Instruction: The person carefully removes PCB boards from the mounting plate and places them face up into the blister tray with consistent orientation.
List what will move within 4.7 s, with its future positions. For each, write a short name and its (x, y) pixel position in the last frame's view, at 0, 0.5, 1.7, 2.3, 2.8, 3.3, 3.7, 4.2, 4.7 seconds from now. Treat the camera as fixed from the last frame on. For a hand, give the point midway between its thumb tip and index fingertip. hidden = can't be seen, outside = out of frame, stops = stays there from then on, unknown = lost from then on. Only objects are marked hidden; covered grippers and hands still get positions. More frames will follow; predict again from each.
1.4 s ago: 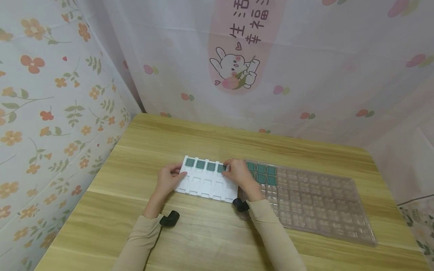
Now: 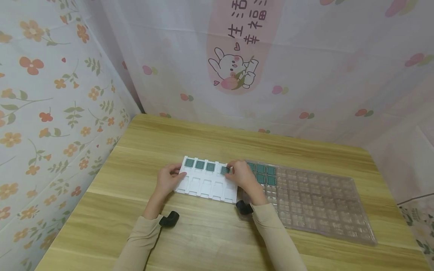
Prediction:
small green square PCB: (225, 171) (230, 173) (245, 183) (249, 185) stops
right hand: (228, 172) (233, 175) (248, 185) (254, 187) (254, 187) (253, 186) (249, 183) (242, 180) (233, 176)

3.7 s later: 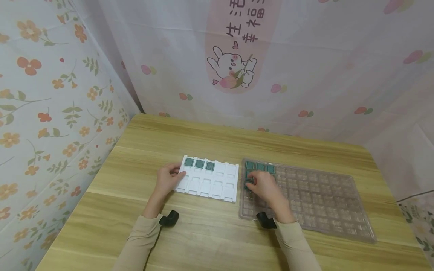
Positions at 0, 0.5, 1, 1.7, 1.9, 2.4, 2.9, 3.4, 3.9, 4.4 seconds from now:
right hand: (249, 182) (241, 179) (233, 175) (223, 172) (221, 171) (217, 169) (214, 167) stops

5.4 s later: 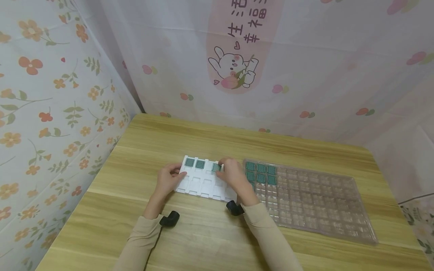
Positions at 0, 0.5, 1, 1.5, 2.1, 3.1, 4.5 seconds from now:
small green square PCB: (216, 168) (221, 170) (227, 172) (234, 174) (244, 177) (261, 184) (262, 188)
right hand: (220, 169) (224, 171) (229, 174) (238, 176) (246, 178) (264, 186) (266, 188)

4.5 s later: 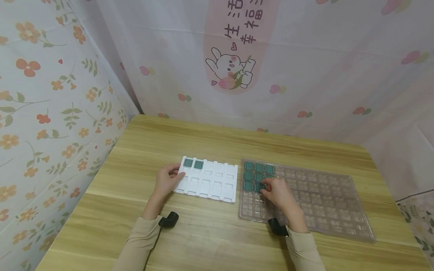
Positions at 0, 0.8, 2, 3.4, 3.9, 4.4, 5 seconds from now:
right hand: (264, 188) (255, 179) (228, 169) (210, 163) (204, 164) stops

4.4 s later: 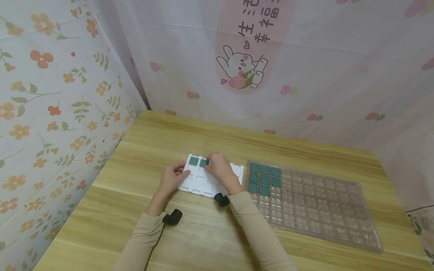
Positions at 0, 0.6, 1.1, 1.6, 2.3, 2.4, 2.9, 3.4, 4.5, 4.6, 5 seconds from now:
small green square PCB: (204, 163) (204, 162) (205, 162) (207, 162) (215, 163) (217, 163) (223, 164) (232, 165) (250, 173) (253, 174) (263, 178)
right hand: (208, 164) (208, 164) (208, 164) (211, 164) (218, 165) (219, 164) (226, 165) (235, 167) (254, 175) (255, 176) (266, 180)

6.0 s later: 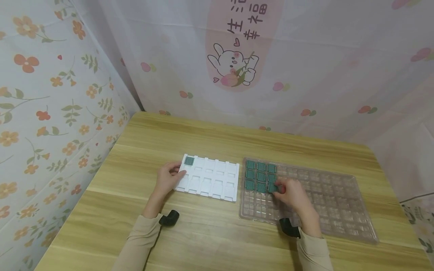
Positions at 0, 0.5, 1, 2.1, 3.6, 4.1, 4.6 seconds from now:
right hand: (278, 190) (278, 191) (278, 191) (271, 183) (242, 174) (229, 174) (219, 173)

